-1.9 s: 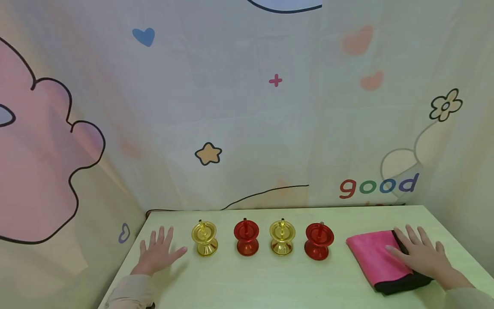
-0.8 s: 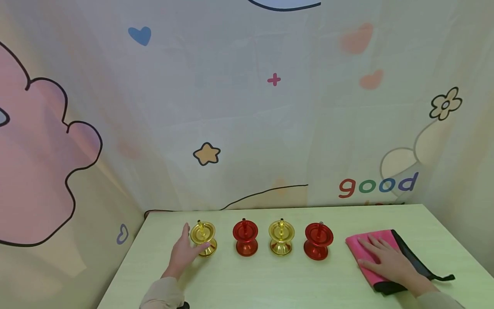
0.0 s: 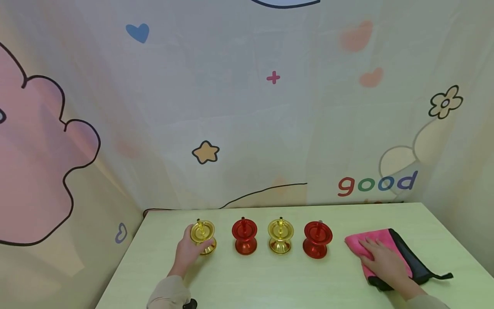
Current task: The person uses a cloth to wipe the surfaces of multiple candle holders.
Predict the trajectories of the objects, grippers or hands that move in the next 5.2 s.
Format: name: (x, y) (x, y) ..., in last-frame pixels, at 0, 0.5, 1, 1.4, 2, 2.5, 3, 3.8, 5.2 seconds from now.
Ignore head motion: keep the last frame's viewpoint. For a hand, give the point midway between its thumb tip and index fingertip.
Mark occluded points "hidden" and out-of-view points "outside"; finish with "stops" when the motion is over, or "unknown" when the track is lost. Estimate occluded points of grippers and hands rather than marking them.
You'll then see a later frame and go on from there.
gold candle holder: (203, 237) (202, 237) (201, 237) (209, 240) (229, 245) (250, 253) (262, 257) (261, 256) (266, 256)
pink cloth with black trim: (384, 259) (388, 251) (395, 246) (377, 245) (347, 245) (318, 244) (297, 247) (300, 254) (300, 280)
left hand: (210, 227) (209, 225) (209, 225) (218, 227) (238, 236) (258, 248) (269, 248) (270, 253) (276, 249)
right hand: (354, 243) (370, 232) (386, 221) (369, 214) (339, 214) (310, 213) (279, 222) (279, 236) (277, 247)

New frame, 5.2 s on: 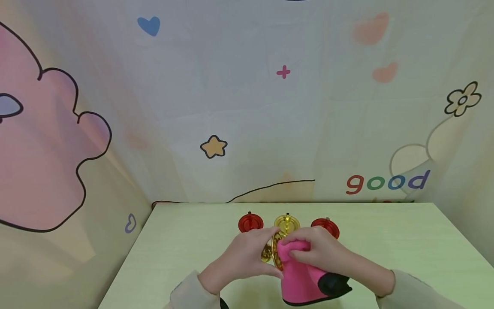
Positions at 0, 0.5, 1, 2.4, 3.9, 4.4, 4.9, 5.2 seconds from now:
gold candle holder: (272, 251) (276, 254) (277, 257) (275, 257) (278, 249) (273, 246) (277, 251) (280, 260)
pink cloth with black trim: (306, 276) (310, 277) (307, 278) (309, 278) (311, 259) (306, 266) (307, 275) (313, 275)
left hand: (283, 245) (286, 248) (286, 249) (286, 252) (285, 237) (282, 234) (285, 242) (289, 248)
right hand: (284, 242) (285, 243) (284, 244) (285, 250) (295, 223) (287, 233) (288, 241) (288, 243)

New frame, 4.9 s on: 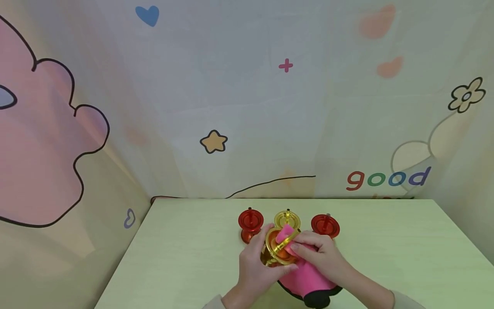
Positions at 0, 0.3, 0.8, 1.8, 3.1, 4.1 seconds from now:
pink cloth with black trim: (308, 272) (314, 272) (313, 272) (311, 272) (317, 262) (315, 262)
left hand: (286, 239) (290, 245) (285, 236) (286, 233) (288, 235) (290, 227)
right hand: (289, 238) (290, 240) (292, 235) (291, 229) (293, 233) (295, 229)

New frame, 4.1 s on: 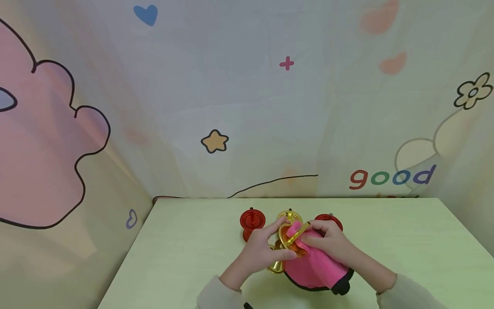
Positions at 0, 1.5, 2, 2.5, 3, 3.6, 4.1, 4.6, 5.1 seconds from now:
gold candle holder: (286, 245) (283, 238) (282, 232) (281, 232) (285, 239) (290, 246) (288, 240) (289, 246) (286, 241)
pink cloth with black trim: (317, 263) (318, 242) (313, 257) (311, 266) (313, 267) (321, 269) (320, 267) stops
left hand: (292, 227) (282, 221) (278, 214) (279, 216) (283, 221) (285, 224) (279, 219) (286, 223) (278, 220)
right hand: (297, 229) (319, 210) (308, 222) (299, 233) (297, 232) (305, 234) stops

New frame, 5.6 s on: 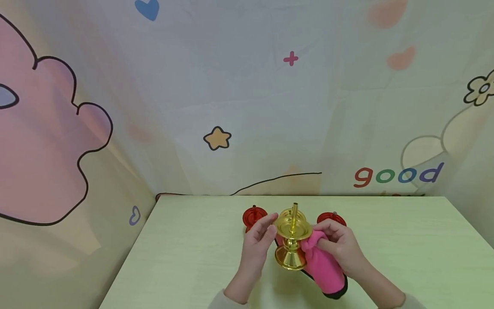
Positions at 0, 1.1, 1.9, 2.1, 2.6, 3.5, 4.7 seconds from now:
gold candle holder: (292, 239) (291, 232) (267, 237) (254, 228) (231, 217) (223, 218) (220, 222)
pink cloth with black trim: (322, 265) (322, 261) (311, 262) (313, 261) (325, 264) (333, 266) (334, 267)
left hand: (278, 215) (286, 213) (267, 218) (255, 212) (235, 204) (228, 206) (237, 205)
right hand: (309, 229) (308, 227) (300, 233) (305, 232) (317, 234) (325, 236) (326, 238)

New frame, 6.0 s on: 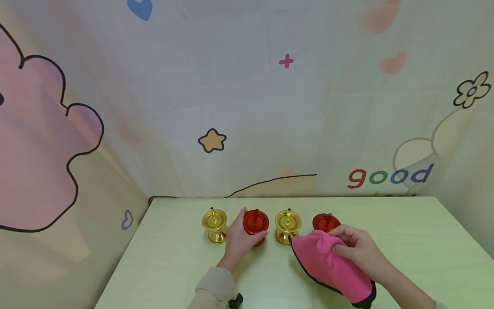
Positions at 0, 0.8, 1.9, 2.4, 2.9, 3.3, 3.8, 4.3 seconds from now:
red candle holder: (255, 227) (278, 239) (280, 241) (281, 243) (277, 242) (280, 244) (279, 246) (283, 249)
pink cloth with black trim: (332, 265) (319, 242) (319, 261) (323, 247) (314, 245) (315, 263) (317, 269) (316, 271)
left hand: (258, 214) (281, 229) (288, 232) (288, 233) (288, 232) (290, 234) (290, 241) (293, 240)
right hand: (325, 236) (308, 211) (301, 221) (302, 220) (288, 235) (286, 231) (288, 238) (290, 234)

